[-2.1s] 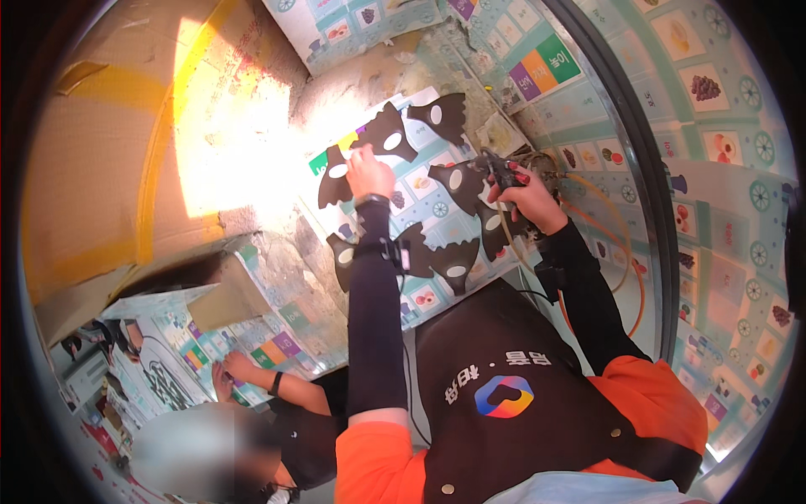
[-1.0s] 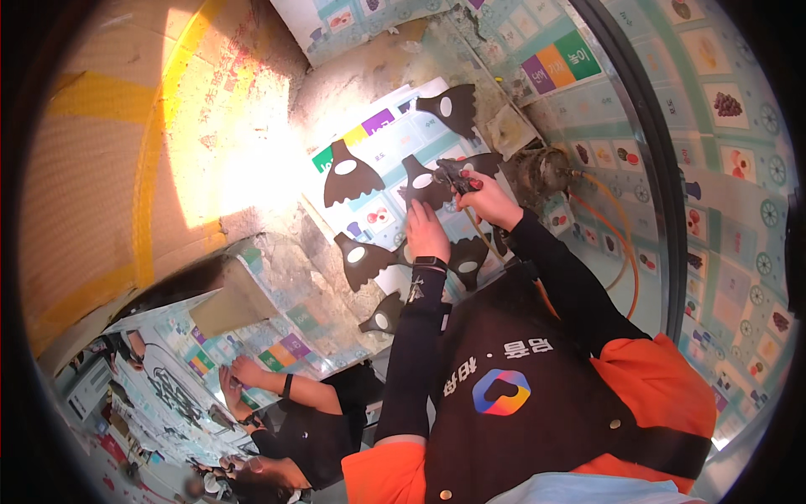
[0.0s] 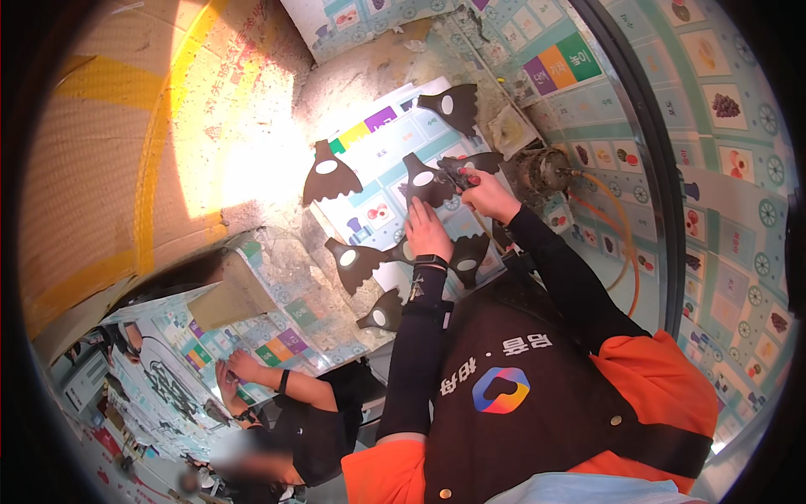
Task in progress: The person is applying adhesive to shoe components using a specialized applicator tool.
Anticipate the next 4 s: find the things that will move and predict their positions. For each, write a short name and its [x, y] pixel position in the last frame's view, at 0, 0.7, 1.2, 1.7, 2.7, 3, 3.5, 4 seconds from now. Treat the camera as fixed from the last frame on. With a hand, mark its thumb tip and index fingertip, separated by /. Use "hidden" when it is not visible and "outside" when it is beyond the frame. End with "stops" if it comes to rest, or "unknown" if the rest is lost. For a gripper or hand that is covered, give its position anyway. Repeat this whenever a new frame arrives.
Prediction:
adhesive spray gun with hose: [458, 178] [449, 187] [452, 179] [448, 190] [451, 174] [468, 182] [488, 186] [397, 205]
black shoe piece with oval hole: [330, 176] [330, 176] [330, 176] [330, 176] [330, 176] [330, 176] [349, 184] [348, 244]
right hand: [463, 194]/[458, 186] [459, 206]/[451, 195] [457, 201]/[448, 185] [460, 213]/[453, 204] [458, 197]/[448, 180] [474, 202]/[466, 188] [494, 210]/[483, 193] [413, 221]/[403, 211]

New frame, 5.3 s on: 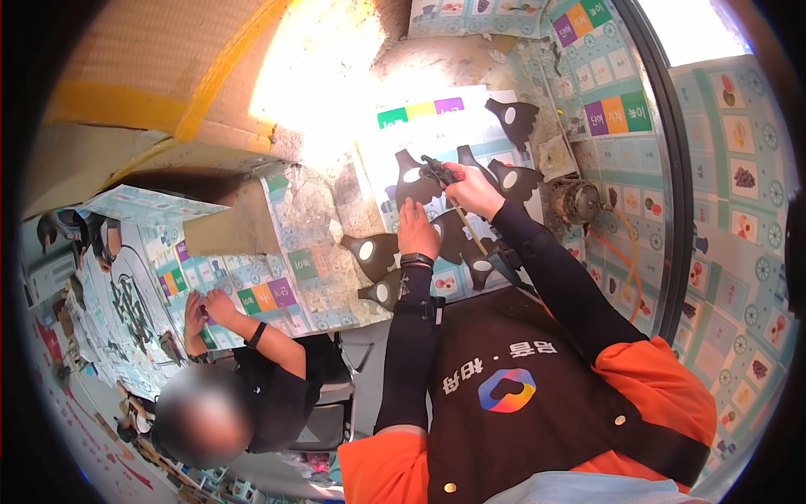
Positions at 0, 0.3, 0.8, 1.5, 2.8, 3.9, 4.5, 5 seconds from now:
adhesive spray gun with hose: [441, 173] [449, 174] [445, 178] [453, 179] [504, 181] [552, 163] [517, 135] [523, 134]
black shoe piece with oval hole: [515, 120] [515, 120] [515, 120] [515, 120] [515, 120] [499, 138] [490, 138] [490, 138]
right hand: [451, 191]/[445, 184] [458, 189]/[450, 180] [456, 196]/[449, 190] [461, 197]/[452, 187] [502, 197]/[497, 177] [547, 183]/[542, 166] [518, 154]/[515, 153] [523, 151]/[522, 153]

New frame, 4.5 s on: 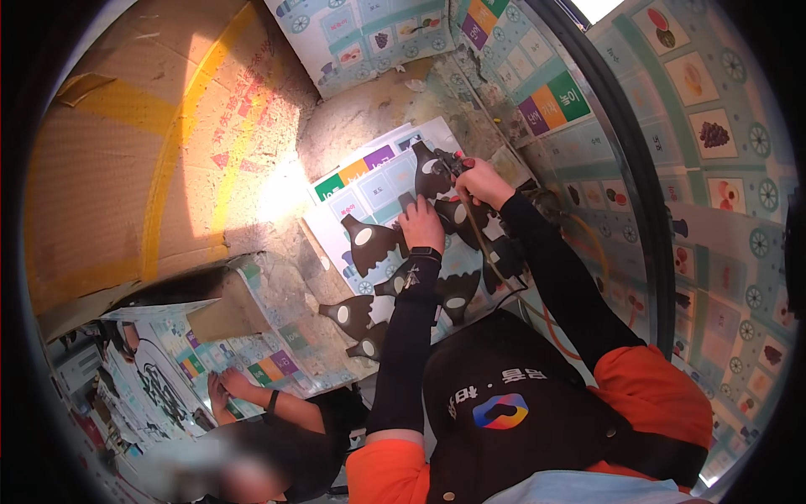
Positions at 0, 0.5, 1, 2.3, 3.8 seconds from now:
adhesive spray gun with hose: [453, 165] [461, 161] [462, 158] [461, 160] [551, 266]
left hand: [429, 214]/[427, 203] [430, 211]/[427, 202] [430, 212]/[427, 202] [430, 212]/[425, 202] [390, 284]/[384, 274]
right hand: [459, 185]/[457, 184] [464, 180]/[465, 182] [464, 179]/[465, 180] [461, 180]/[461, 180] [549, 275]/[555, 258]

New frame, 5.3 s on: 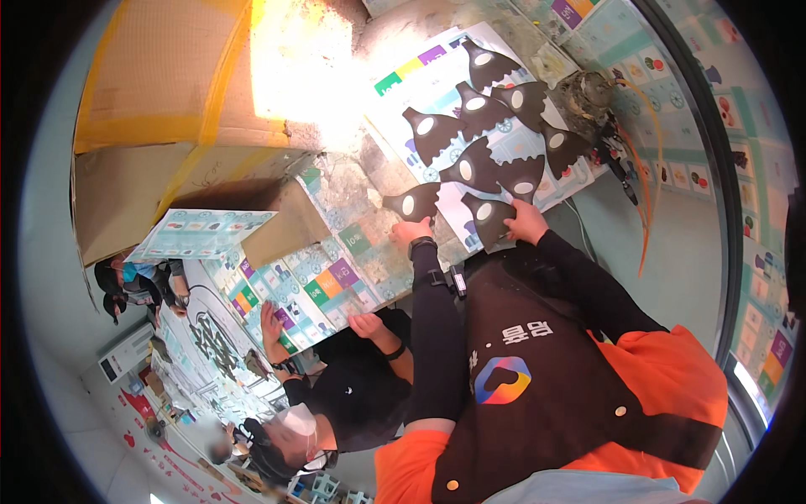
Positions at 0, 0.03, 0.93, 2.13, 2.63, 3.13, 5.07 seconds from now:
black shoe piece with oval hole: [416, 203] [415, 202] [423, 147] [423, 147] [423, 147] [423, 147] hidden
black shoe piece with oval hole: [489, 219] [488, 218] [457, 227] [457, 227] [457, 227] [457, 227] hidden
colorful printed sheet: [485, 141] [485, 141] [487, 139] [491, 149] [408, 222] [294, 340] [217, 456]
left hand: [427, 218]/[401, 229] [426, 218]/[401, 230] [397, 145]/[382, 141] [421, 307]/[414, 301] [441, 368]/[435, 363] [470, 426]/[466, 421] [527, 412]/[526, 413]
right hand: [503, 223]/[507, 215] [505, 224]/[508, 215] [545, 206]/[547, 206] [549, 207]/[547, 204] [510, 207]/[509, 207] [394, 226]/[388, 220] [430, 347]/[429, 346]

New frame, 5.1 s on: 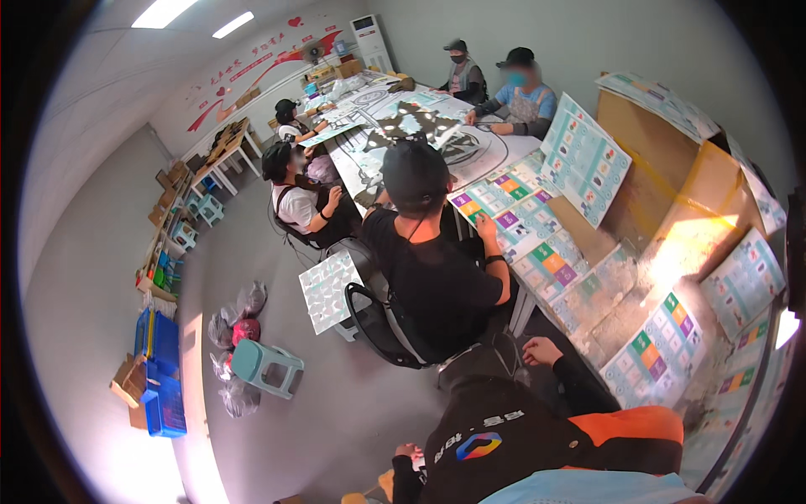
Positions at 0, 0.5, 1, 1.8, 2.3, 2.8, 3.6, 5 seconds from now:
right hand: [527, 350]/[523, 349] [522, 375]/[519, 376] [536, 401]/[534, 405] [539, 401]/[539, 409] [539, 408]/[537, 411] [536, 406]/[538, 413] [545, 420]/[547, 425] [541, 422]/[543, 426]

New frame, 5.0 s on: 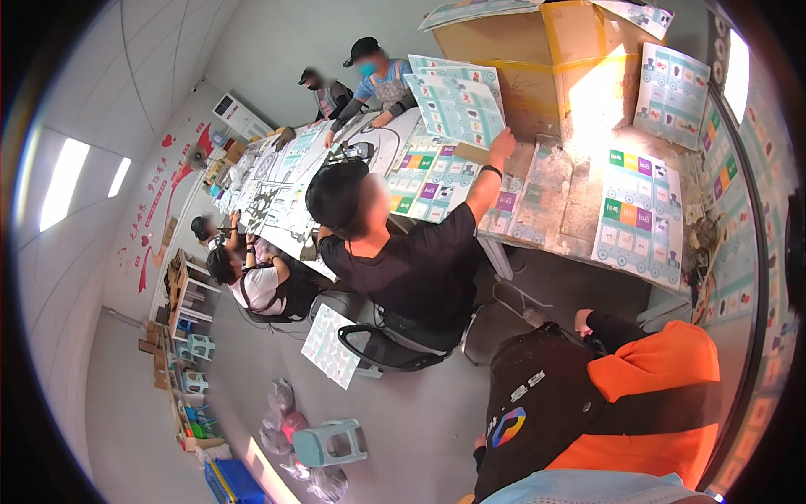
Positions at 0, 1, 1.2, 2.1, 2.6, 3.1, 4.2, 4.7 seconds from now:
right hand: [577, 334]/[582, 336] [587, 293]/[588, 296] [609, 258]/[616, 258] [620, 265]/[628, 261] [617, 260]/[629, 257] [621, 261]/[631, 254] [626, 254]/[637, 254] [574, 313]/[580, 311]

